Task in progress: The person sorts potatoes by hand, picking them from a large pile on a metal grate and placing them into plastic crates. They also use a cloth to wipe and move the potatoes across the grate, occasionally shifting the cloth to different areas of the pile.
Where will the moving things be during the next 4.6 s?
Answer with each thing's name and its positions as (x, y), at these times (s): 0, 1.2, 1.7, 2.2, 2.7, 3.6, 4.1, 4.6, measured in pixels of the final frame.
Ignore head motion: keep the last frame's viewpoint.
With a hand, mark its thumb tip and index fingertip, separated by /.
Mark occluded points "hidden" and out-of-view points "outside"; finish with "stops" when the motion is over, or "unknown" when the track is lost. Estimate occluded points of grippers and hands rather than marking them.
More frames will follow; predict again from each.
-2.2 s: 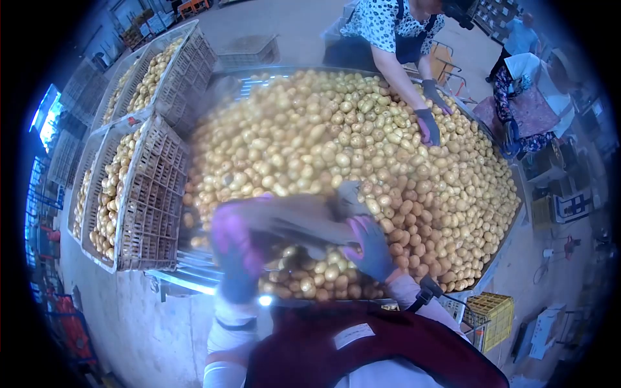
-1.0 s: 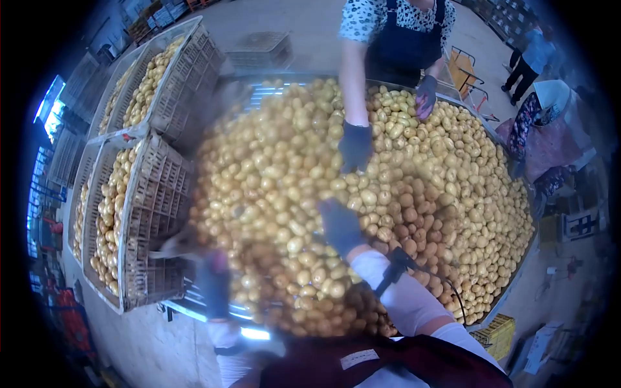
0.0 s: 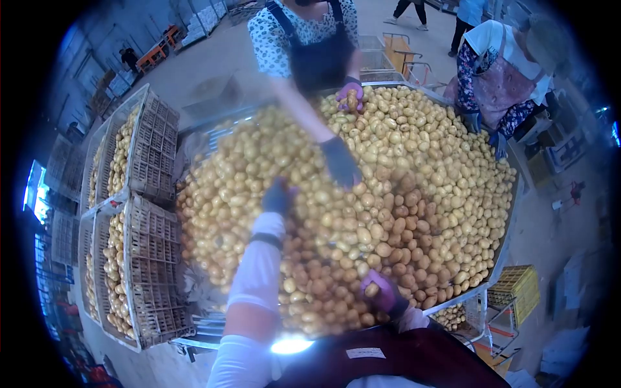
yellow potato: (372, 289) (416, 306) (472, 365) hidden hidden hidden hidden hidden
handful of potatoes: hidden hidden hidden hidden hidden (430, 201) (418, 203) (422, 274)
left hand: (296, 189)/(284, 184) (319, 212)/(316, 196) (369, 271)/(371, 251) (355, 286)/(354, 265) (357, 272)/(351, 255) (372, 228)/(370, 214) (364, 242)/(357, 222) (411, 294)/(414, 266)
right hand: (368, 279)/(365, 287) (419, 292)/(410, 273) (497, 361)/(497, 357) (473, 309)/(484, 301) (452, 197)/(460, 184) (425, 206)/(431, 192) (413, 208)/(426, 195) (436, 262)/(421, 259)

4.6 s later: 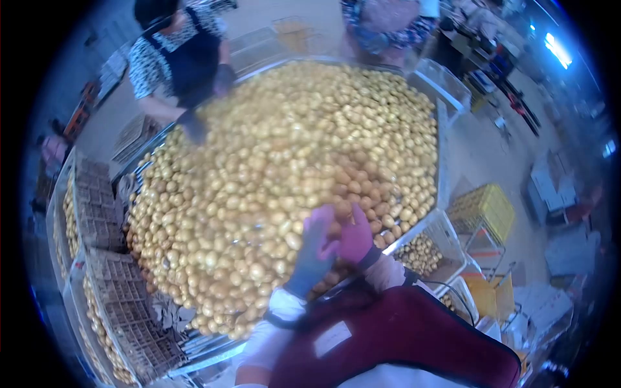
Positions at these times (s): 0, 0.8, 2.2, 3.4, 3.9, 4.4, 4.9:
handful of potatoes: hidden hidden (377, 190) (317, 164) (375, 198) (381, 223) (456, 322)
left hand: (335, 243)/(325, 214) (283, 195)/(278, 184) (287, 177)/(288, 165) (312, 154)/(310, 151) (319, 160)/(319, 148) (379, 233)/(374, 204) (358, 236)/(355, 208)
right hand: (351, 203)/(332, 205) (438, 255)/(441, 249) (375, 193)/(377, 181) (313, 170)/(314, 164) (386, 181)/(368, 176) (400, 214)/(383, 202) (464, 315)/(460, 311)

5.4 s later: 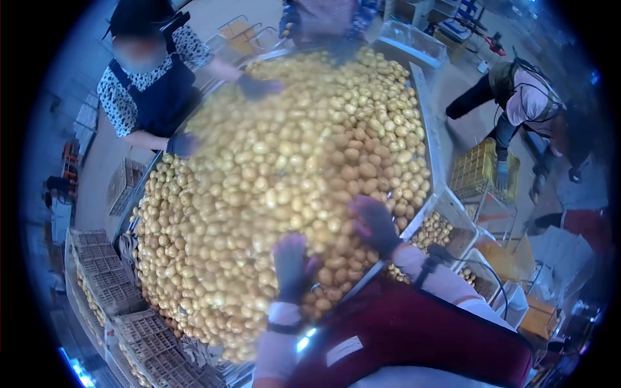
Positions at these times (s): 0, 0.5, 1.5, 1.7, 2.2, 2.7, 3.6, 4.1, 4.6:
handful of potatoes: hidden hidden hidden hidden hidden (328, 202) (274, 186) (277, 190) (324, 242)
left hand: (317, 259)/(303, 237) (264, 190)/(246, 174) (316, 265)/(306, 252) (316, 266)/(304, 250) (321, 264)/(311, 247) (270, 222)/(263, 213) (245, 217)/(240, 208) (251, 228)/(238, 214) (284, 244)/(272, 225)
right hand: (356, 220)/(354, 207) (311, 181)/(313, 178) (370, 188)/(379, 166) (353, 150)/(356, 129) (321, 174)/(314, 158) (326, 197)/(319, 195) (276, 195)/(273, 188) (272, 204)/(268, 194) (336, 216)/(309, 218)

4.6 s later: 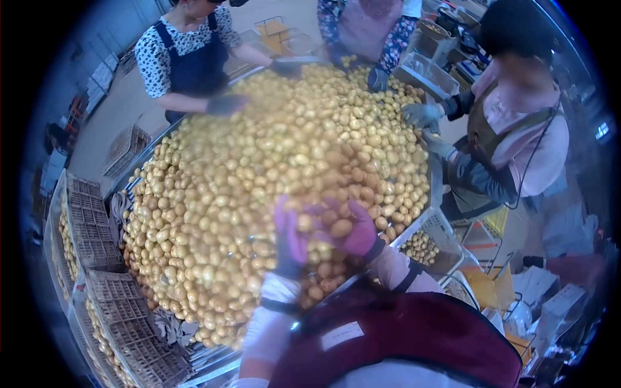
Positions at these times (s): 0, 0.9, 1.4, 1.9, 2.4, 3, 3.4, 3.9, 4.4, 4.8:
handful of potatoes: hidden hidden hidden (265, 214) (304, 237) (467, 297) hidden hidden hidden hidden
left hand: (301, 214)/(291, 197) (224, 237)/(226, 225) (276, 260)/(268, 248) (263, 230)/(246, 216) (305, 237)/(291, 220) (266, 238)/(257, 224) (300, 207)/(297, 194) (299, 205)/(295, 196) (350, 222)/(348, 204) (335, 241)/(334, 220)
right hand: (351, 200)/(326, 198) (466, 318)/(463, 316) (323, 220)/(320, 198) (272, 210)/(264, 198) (311, 218)/(295, 224) (475, 285)/(463, 282) (390, 231)/(401, 215) (362, 147)/(369, 132) (371, 214)/(368, 202) (456, 272)/(465, 272)

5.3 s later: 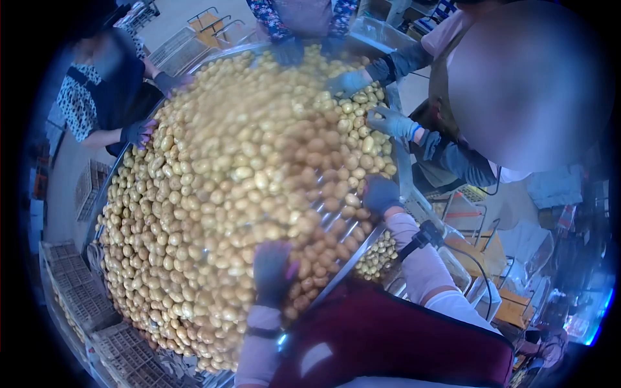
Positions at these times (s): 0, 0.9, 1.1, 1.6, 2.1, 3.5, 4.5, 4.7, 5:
right hand: (365, 187)/(368, 183) (331, 197)/(327, 190) (310, 195)/(305, 188) (411, 220)/(402, 211) (455, 228)/(456, 226) (294, 107)/(291, 92) (294, 173)/(303, 172) (278, 134)/(279, 126) (266, 129)/(269, 115)

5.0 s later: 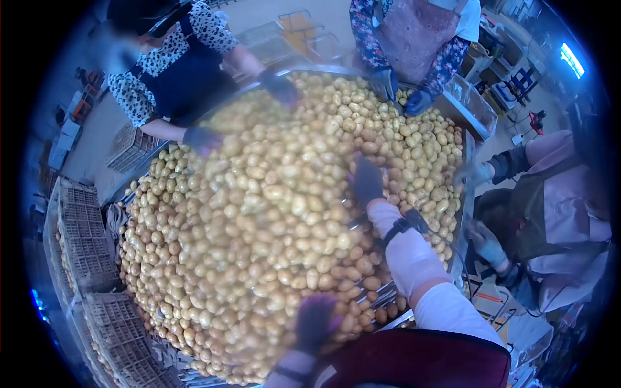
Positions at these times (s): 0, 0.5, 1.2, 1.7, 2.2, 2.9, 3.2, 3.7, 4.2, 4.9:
handful of small potatoes: hidden hidden hidden hidden hidden (339, 248) (318, 291) (318, 289) (310, 289) (311, 289)
left hand: (343, 315)/(334, 301) (341, 316)/(334, 302) (338, 326)/(333, 310) (337, 320)/(333, 301) (338, 320)/(335, 302) (307, 291)/(319, 273) (309, 275)/(324, 267) (316, 274)/(330, 265) (294, 277)/(310, 272) (290, 278)/(311, 265)
right hand: (349, 175)/(356, 161) (387, 282)/(408, 255) (387, 276)/(397, 258) (384, 198)/(387, 185) (367, 219)/(364, 201) (344, 249)/(340, 226) (351, 220)/(352, 203) (325, 288)/(318, 266) (367, 189)/(370, 185) (346, 209)/(341, 202)

